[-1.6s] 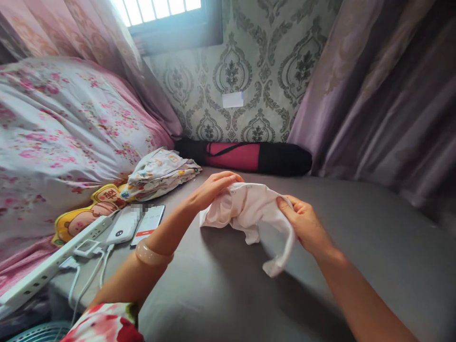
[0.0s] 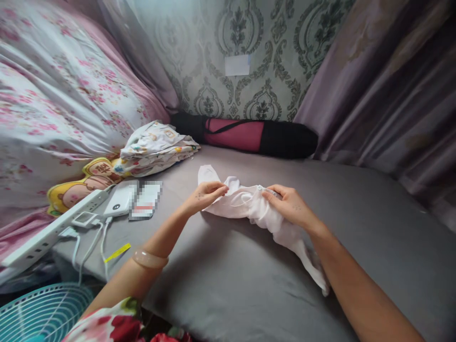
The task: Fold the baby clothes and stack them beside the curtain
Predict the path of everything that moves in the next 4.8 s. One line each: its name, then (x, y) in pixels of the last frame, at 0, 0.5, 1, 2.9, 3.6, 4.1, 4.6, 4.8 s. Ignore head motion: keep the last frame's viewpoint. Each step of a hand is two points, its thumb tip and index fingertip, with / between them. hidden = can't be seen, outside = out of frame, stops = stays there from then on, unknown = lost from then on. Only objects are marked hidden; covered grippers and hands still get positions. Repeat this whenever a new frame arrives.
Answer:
white long-sleeved baby shirt: (256, 209) (255, 208) (258, 201) (293, 158) (283, 162) (298, 163) outside (265, 291)
left hand: (228, 190)/(229, 195) (224, 203)/(221, 203) (224, 175)/(223, 177) (262, 86)/(254, 93) (251, 99)/(251, 106) (243, 103)/(242, 90) (240, 160)/(225, 169) (243, 193)/(228, 200)
right hand: (262, 193)/(260, 196) (265, 192)/(263, 196) (285, 189)/(280, 189) (390, 102)/(369, 104) (354, 108)/(345, 119) (430, 107)/(404, 112) outside/(425, 194) (330, 211)/(325, 215)

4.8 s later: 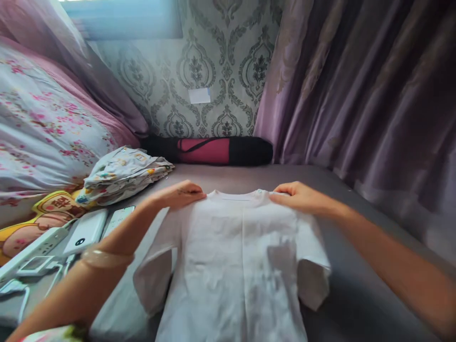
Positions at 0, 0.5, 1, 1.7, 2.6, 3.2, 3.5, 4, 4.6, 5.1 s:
white long-sleeved baby shirt: (235, 271) (232, 272) (233, 243) (236, 229) (236, 224) (240, 224) stops
left hand: (209, 196)/(199, 205) (210, 202)/(207, 206) (214, 188)/(211, 191) (219, 181)/(216, 183) (234, 182)/(234, 181) (261, 195)/(263, 191) (262, 195)/(263, 190) (265, 196)/(264, 190) (267, 199)/(264, 189) (264, 198)/(263, 190)
right hand: (273, 198)/(274, 202) (256, 207)/(258, 209) (253, 193)/(256, 194) (254, 185)/(256, 186) (274, 185)/(277, 192) (282, 217)/(288, 219) (288, 204)/(291, 204) (310, 198)/(303, 200) (281, 200)/(278, 194) (271, 198)/(274, 193)

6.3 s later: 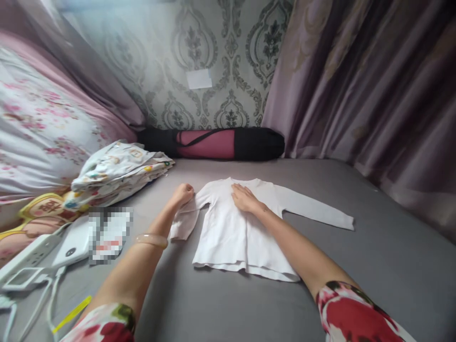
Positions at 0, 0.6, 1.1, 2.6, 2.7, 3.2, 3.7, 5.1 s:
left hand: (193, 191)/(196, 192) (206, 186)/(204, 191) (190, 197)/(181, 195) (217, 191)/(216, 184) (215, 194)/(213, 186) (175, 200)/(173, 193) (170, 201)/(167, 198) (196, 247)/(199, 238)
right hand: (234, 194)/(233, 186) (212, 189)/(214, 182) (211, 190)/(213, 182) (212, 194)/(212, 184) (212, 193)/(211, 183) (211, 191)/(212, 183) (231, 193)/(228, 190) (293, 258)/(283, 247)

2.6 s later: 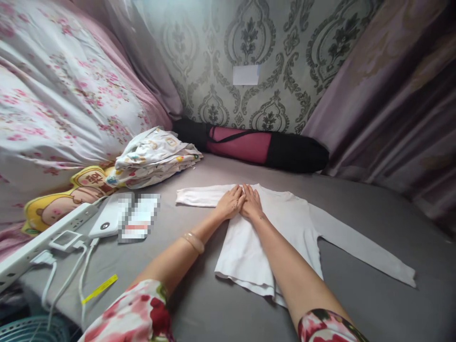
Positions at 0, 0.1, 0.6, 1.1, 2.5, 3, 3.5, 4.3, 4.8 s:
left hand: (245, 197)/(244, 189) (242, 199)/(239, 190) (199, 196)/(198, 188) (196, 197)/(193, 192) (221, 255)/(223, 245) (218, 261)/(216, 260) (275, 248)/(274, 227) (233, 224)/(236, 222) (230, 206)/(232, 206)
right hand: (238, 199)/(239, 187) (238, 197)/(238, 187) (238, 195)/(238, 186) (264, 204)/(259, 200) (336, 305)/(320, 285) (346, 322)/(326, 307) (281, 230)/(282, 215) (292, 306)/(279, 298) (240, 221)/(242, 207)

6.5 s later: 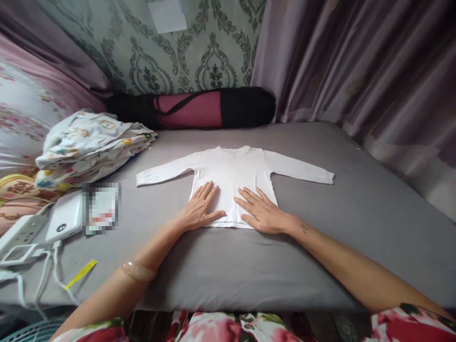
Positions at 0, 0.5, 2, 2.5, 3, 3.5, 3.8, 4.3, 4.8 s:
white long-sleeved baby shirt: (232, 185) (234, 186) (233, 192) (236, 191) (239, 192) (240, 190) (238, 191) stops
left hand: (223, 213)/(220, 187) (218, 215)/(210, 188) (253, 168)/(254, 164) (269, 168)/(265, 156) (272, 171)/(266, 154) (257, 155)/(251, 149) (223, 145)/(228, 153) (231, 152)/(228, 154) (226, 152)/(223, 156)
right hand: (242, 216)/(234, 199) (260, 246)/(244, 223) (321, 159)/(321, 161) (320, 133)/(322, 137) (305, 126)/(304, 129) (288, 126)/(289, 128) (257, 131)/(258, 131) (270, 125)/(263, 134) (253, 155)/(256, 149)

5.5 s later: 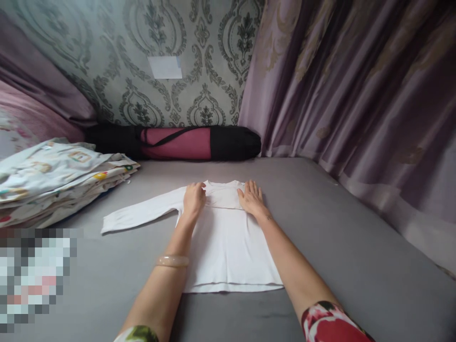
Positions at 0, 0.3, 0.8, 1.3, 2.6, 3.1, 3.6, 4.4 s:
white long-sleeved baby shirt: (224, 234) (226, 233) (224, 234) (218, 234) (218, 233) (220, 234) (217, 233) (213, 233)
left hand: (201, 191)/(206, 187) (203, 196)/(207, 195) (200, 193)/(204, 189) (193, 184)/(195, 183) (130, 203)/(126, 205) (126, 216)/(115, 218) (117, 191)/(107, 194) (182, 162)/(178, 164)
right hand: (239, 189)/(246, 183) (240, 194)/(249, 186) (228, 199)/(232, 189) (213, 204)/(214, 193) (187, 197)/(192, 189) (182, 199)/(186, 189) (177, 208)/(185, 189) unknown

